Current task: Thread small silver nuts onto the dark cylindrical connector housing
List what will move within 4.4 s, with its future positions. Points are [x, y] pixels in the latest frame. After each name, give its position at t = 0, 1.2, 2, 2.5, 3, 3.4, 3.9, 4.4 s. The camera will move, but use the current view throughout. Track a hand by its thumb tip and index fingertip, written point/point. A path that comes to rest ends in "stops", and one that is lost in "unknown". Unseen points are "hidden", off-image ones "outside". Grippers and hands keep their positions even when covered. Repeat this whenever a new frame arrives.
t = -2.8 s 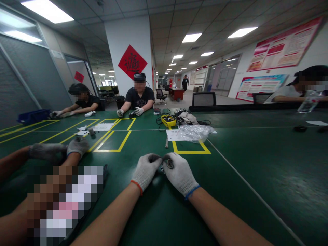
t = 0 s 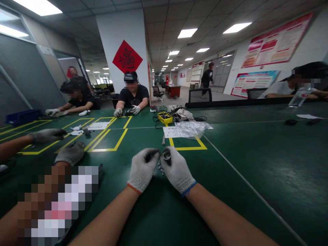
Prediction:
dark cylindrical connector housing: [167, 156] [165, 164] [166, 164] [166, 164] [168, 160] stops
left hand: [157, 153]/[159, 152] [162, 164]/[164, 163] [163, 162]/[166, 162] [164, 161]/[166, 162] [158, 155]/[160, 157] [158, 156]/[159, 157] [157, 156]/[160, 156] [156, 156]/[160, 155]
right hand: [162, 157]/[162, 154] [163, 166]/[159, 160] [163, 164]/[160, 162] [162, 165]/[160, 162] [162, 158]/[159, 156] stops

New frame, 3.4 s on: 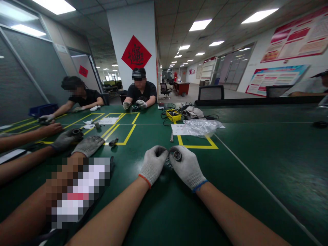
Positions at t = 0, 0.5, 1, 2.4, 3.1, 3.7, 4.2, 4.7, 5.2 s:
dark cylindrical connector housing: [177, 156] [178, 155] [178, 155] [175, 159] [174, 159] [170, 161] [172, 157] [172, 155] [171, 153]
left hand: [166, 151]/[168, 153] [165, 152]/[168, 152] [165, 152]/[168, 151] [172, 158]/[174, 160] [172, 158]/[173, 160] [174, 159]/[177, 156] [174, 159]/[177, 152] [171, 155]/[172, 152] [169, 153]/[171, 149]
right hand: [171, 154]/[168, 152] [171, 152]/[170, 152] [170, 152]/[170, 153] [172, 159]/[167, 157] [172, 160]/[168, 157] [170, 156]/[169, 144] [171, 157]/[171, 140] stops

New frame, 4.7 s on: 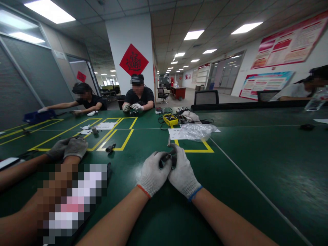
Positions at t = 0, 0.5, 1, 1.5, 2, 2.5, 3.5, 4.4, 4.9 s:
dark cylindrical connector housing: [170, 160] [169, 158] [168, 156] [157, 150] [147, 153] [149, 155] [146, 139] [133, 132] hidden
left hand: [168, 161]/[170, 157] [167, 158]/[168, 154] [167, 158]/[167, 150] [159, 153]/[158, 148] [149, 157]/[151, 148] [150, 160]/[146, 157] [160, 146]/[150, 140] [148, 138]/[143, 135] unknown
right hand: [168, 160]/[169, 145] [169, 161]/[168, 146] [170, 160]/[169, 146] [170, 159]/[172, 145] [171, 157]/[172, 147] [172, 157]/[172, 148] [173, 155]/[173, 148] [174, 155]/[173, 150] [172, 155]/[172, 151]

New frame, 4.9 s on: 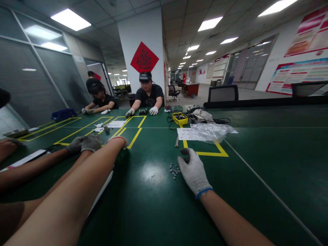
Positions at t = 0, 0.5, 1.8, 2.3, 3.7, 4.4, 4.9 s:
dark cylindrical connector housing: hidden hidden [186, 153] [182, 157] stops
right hand: [179, 156]/[180, 152] [179, 156]/[179, 153] [182, 154]/[181, 147] [178, 162]/[176, 158] [177, 164]/[175, 161] [178, 163]/[176, 163] [174, 160]/[172, 158]

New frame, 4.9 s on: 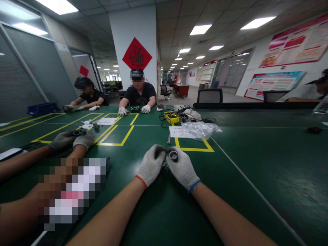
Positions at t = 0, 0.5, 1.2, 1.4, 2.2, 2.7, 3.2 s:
left hand: [163, 152]/[165, 153] [162, 153]/[165, 152] [159, 151]/[162, 147] [152, 154]/[146, 146] [158, 156]/[154, 148] [151, 139]/[160, 138] [167, 152]/[165, 150]

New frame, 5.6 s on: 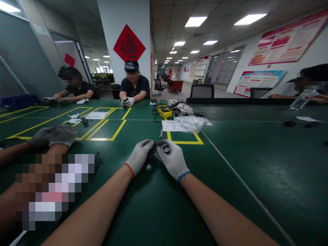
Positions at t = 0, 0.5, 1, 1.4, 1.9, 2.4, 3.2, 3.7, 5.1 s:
right hand: [157, 146]/[157, 145] [159, 145]/[159, 145] [159, 145]/[159, 145] [159, 146]/[159, 144] [159, 147]/[158, 144] [160, 150]/[157, 148] [157, 155]/[158, 154] [158, 152]/[157, 152] [161, 150]/[158, 147]

